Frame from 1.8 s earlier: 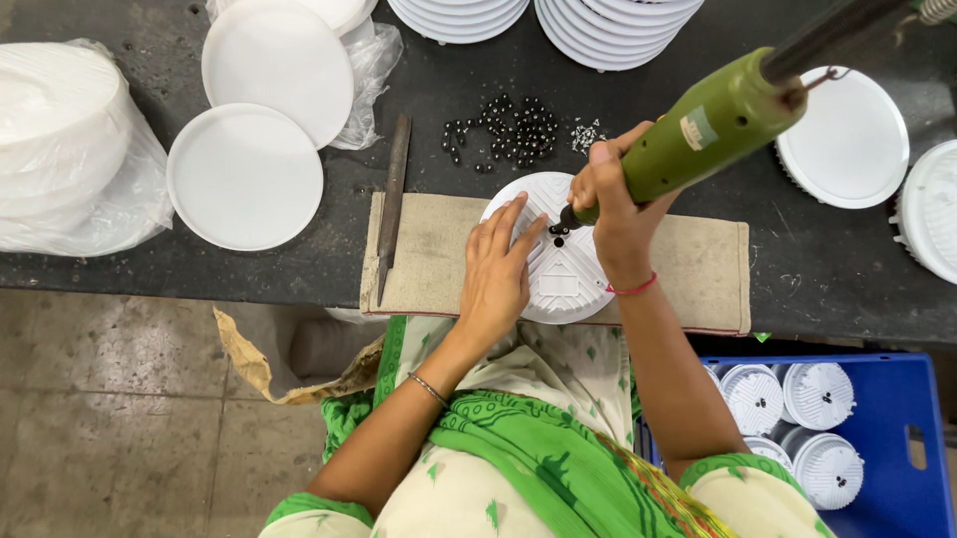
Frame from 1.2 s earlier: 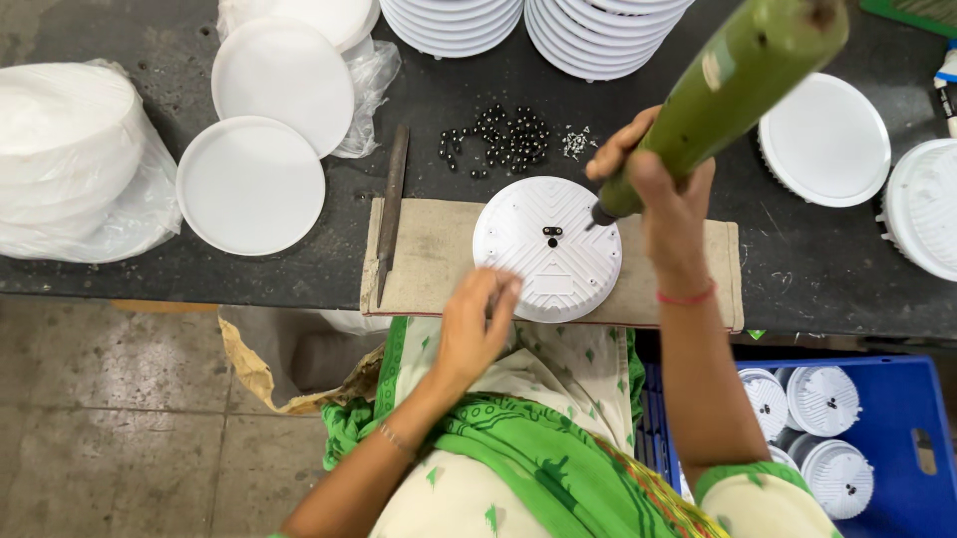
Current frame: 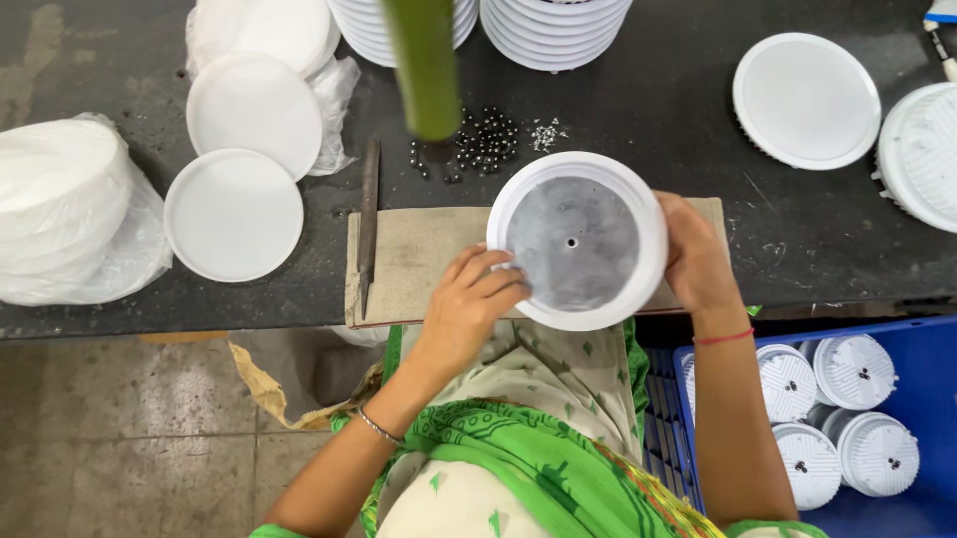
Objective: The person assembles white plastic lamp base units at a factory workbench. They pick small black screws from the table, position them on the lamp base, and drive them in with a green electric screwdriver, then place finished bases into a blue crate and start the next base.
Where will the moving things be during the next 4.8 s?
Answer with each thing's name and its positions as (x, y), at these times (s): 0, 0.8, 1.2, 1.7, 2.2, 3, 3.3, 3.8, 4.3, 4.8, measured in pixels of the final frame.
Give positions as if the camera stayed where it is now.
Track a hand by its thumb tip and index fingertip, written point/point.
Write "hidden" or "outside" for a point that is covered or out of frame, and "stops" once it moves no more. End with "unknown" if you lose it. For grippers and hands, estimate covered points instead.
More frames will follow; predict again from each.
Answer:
white round lamp base: (576, 241) (525, 215) stops
white translucent cover disc: (233, 215) (233, 215) (250, 194) (431, 279) (466, 274) (484, 286) (493, 276) (518, 274) (532, 265) (533, 226)
left hand: (506, 303)/(521, 289) (329, 236)/(284, 212) (283, 228)/(275, 227) (331, 282)/(326, 271) (378, 277)/(368, 239) (383, 274)/(382, 261) (411, 275)/(401, 261) (417, 276)/(412, 249) (457, 273)/(449, 243) (472, 245)/(458, 210)
right hand: (671, 202)/(637, 197) (649, 203)/(643, 195) (648, 198)/(643, 191) (516, 294)/(514, 244) (538, 285)/(534, 267) (546, 308)/(541, 279) (567, 286)/(561, 266) (599, 280)/(594, 264) (600, 251)/(599, 235) (599, 211)/(601, 190)

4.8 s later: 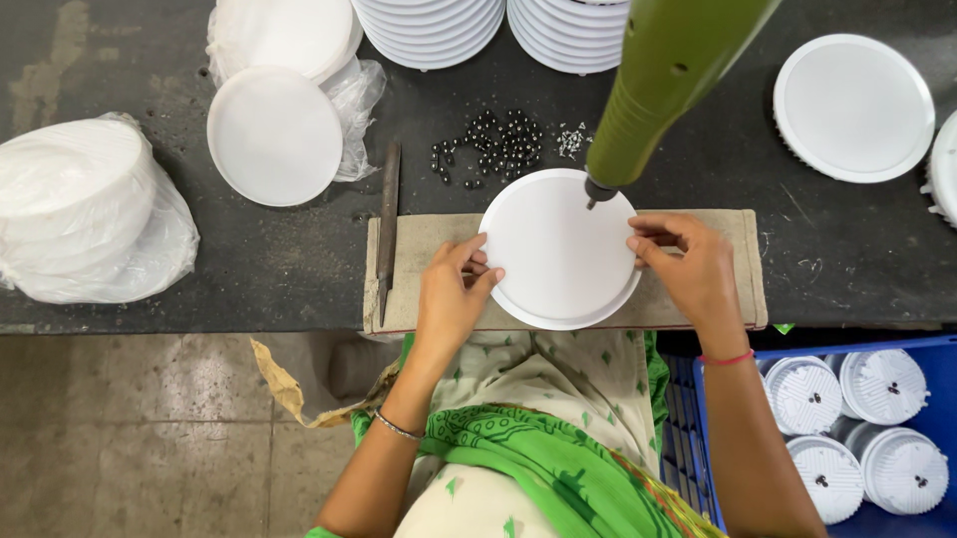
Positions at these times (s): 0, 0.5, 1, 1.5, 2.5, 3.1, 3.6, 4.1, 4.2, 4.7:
white round lamp base: (559, 251) (562, 251) (565, 309) (555, 286) (539, 297) (539, 297) (538, 298) (535, 298) stops
white translucent cover disc: (559, 247) (563, 249) (565, 309) hidden hidden hidden hidden hidden hidden hidden
left hand: (499, 272)/(486, 235) (502, 261)/(486, 234) (530, 284)/(493, 277) (518, 319)/(534, 284) (532, 335)/(530, 314) (523, 335)/(523, 316) (503, 334)/(521, 311) (483, 336)/(519, 311) (512, 346)/(513, 314) (515, 338)/(517, 314)
right hand: (632, 242)/(635, 220) (641, 242)/(641, 221) (655, 297)/(642, 286) (585, 306)/(577, 263) (572, 322)/(563, 292) (567, 324)/(560, 293) (565, 327)/(558, 293) (564, 328)/(553, 294) stops

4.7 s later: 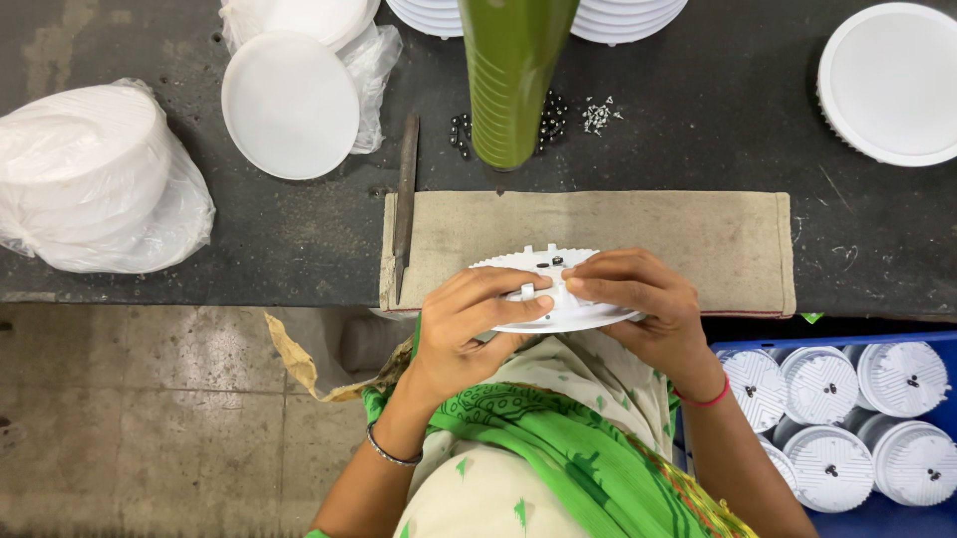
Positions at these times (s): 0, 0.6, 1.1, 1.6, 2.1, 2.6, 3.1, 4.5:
white round lamp base: (556, 290) (556, 290) (560, 289) (556, 288) (555, 289) (556, 289) (558, 291) (574, 268)
left hand: (539, 326)/(543, 302) (515, 327)/(544, 302) (562, 330)/(550, 296) (548, 324)/(553, 303) (548, 327)/(553, 303) (541, 330)/(548, 303) (541, 329)/(554, 304) (542, 300)/(550, 273)
right hand: (584, 317)/(573, 285) (584, 320)/(576, 286) (585, 310)/(583, 277) (599, 312)/(580, 282) (586, 313)/(578, 279) (599, 316)/(578, 280) (596, 314)/(583, 280) (576, 260)/(607, 235)

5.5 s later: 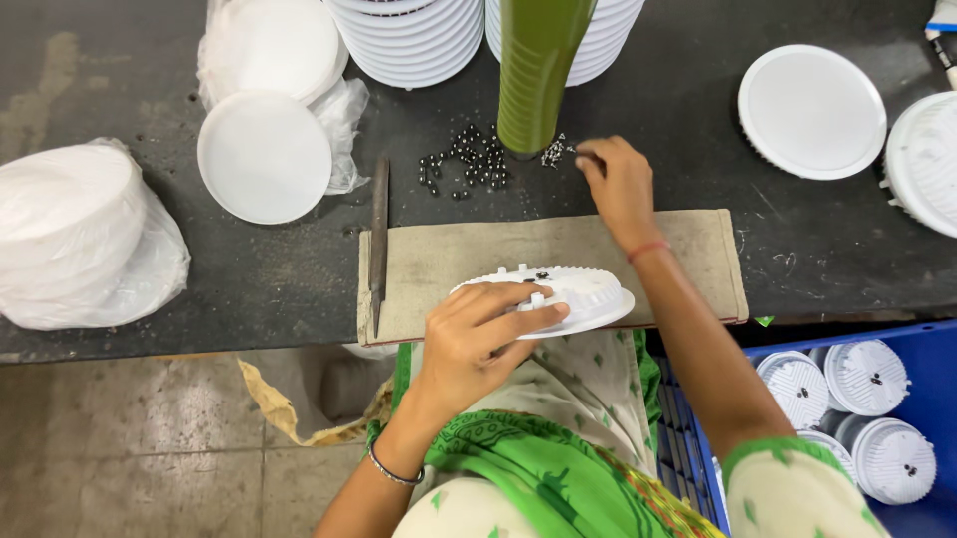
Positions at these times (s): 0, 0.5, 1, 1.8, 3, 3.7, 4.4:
green electric screwdriver: (538, 75) (538, 75) (538, 75) (538, 75) (658, 64) (760, 140) (744, 142)
white round lamp base: (553, 299) (555, 306) (537, 301) (528, 295) (556, 283) (542, 270) (542, 267)
left hand: (531, 337)/(555, 309) (532, 335)/(547, 310) (528, 326)/(521, 276) (526, 317)/(516, 268) (537, 307)/(539, 276) (535, 286)/(537, 258) (535, 290)/(539, 258)
right hand: (580, 160)/(581, 149) (576, 142)/(577, 137) (569, 310)/(553, 299) (574, 295)/(552, 294) (543, 62)/(566, 76) (642, 149)/(648, 176) (623, 151)/(638, 174)

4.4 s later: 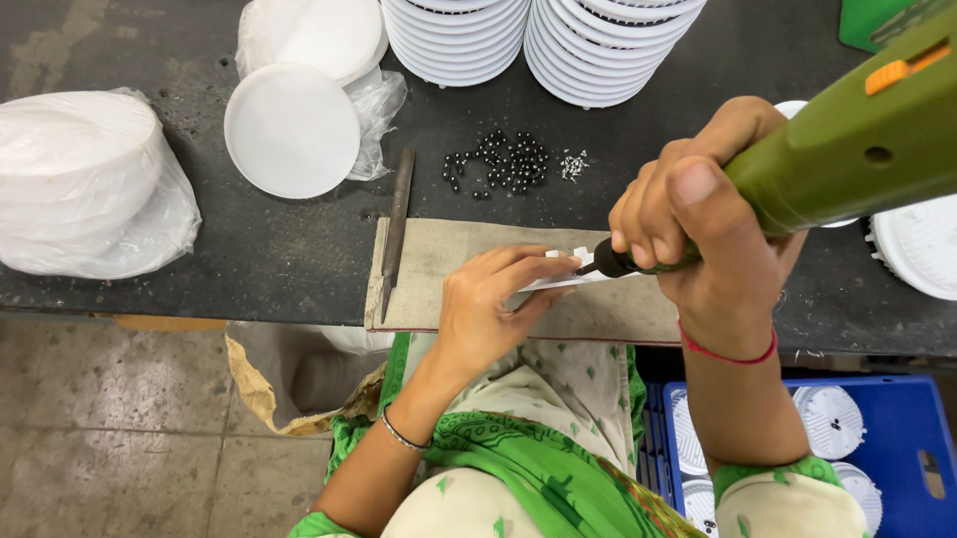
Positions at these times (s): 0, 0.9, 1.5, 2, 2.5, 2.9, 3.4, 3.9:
green electric screwdriver: (808, 167) (769, 110) (540, 22) stops
white round lamp base: (568, 271) (567, 282) (565, 254) (563, 299) (571, 300) (581, 287) stops
left hand: (557, 293)/(568, 261) (558, 301)/(560, 271) (526, 281)/(463, 208) (539, 318)/(566, 291) (524, 321)/(573, 295) (530, 311)/(570, 276) (536, 302)/(564, 259) (544, 302)/(571, 259)
right hand: (694, 161)/(701, 186) (699, 154)/(702, 137) (590, 289)/(600, 258) (565, 322)/(578, 241) (602, 181)/(608, 172) (585, 160)/(586, 155) (640, 257)/(638, 246) (611, 297)/(596, 285)

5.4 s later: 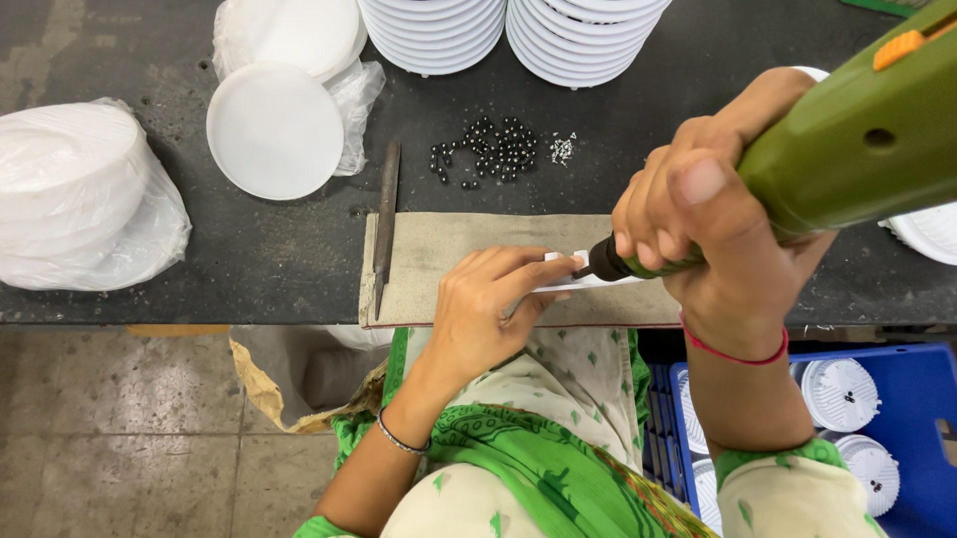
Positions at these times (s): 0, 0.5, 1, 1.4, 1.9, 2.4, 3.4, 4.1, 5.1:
green electric screwdriver: (822, 157) (824, 158) (824, 154) (824, 158) (814, 159) (814, 154) (812, 138) (808, 130) (807, 113)
left hand: (556, 294)/(574, 261) (546, 292)/(572, 260) (545, 294)/(571, 258) (547, 293)/(573, 258) (548, 292)/(570, 257) (547, 293)/(567, 258) (543, 287)/(542, 261) stops
right hand: (696, 154)/(721, 174) (728, 145)/(746, 160) (720, 152)/(731, 173) (713, 155)/(732, 173) (701, 156)/(723, 166) (699, 147)/(720, 165) (704, 130)/(714, 156) (698, 119)/(713, 145) (704, 106)/(712, 139)

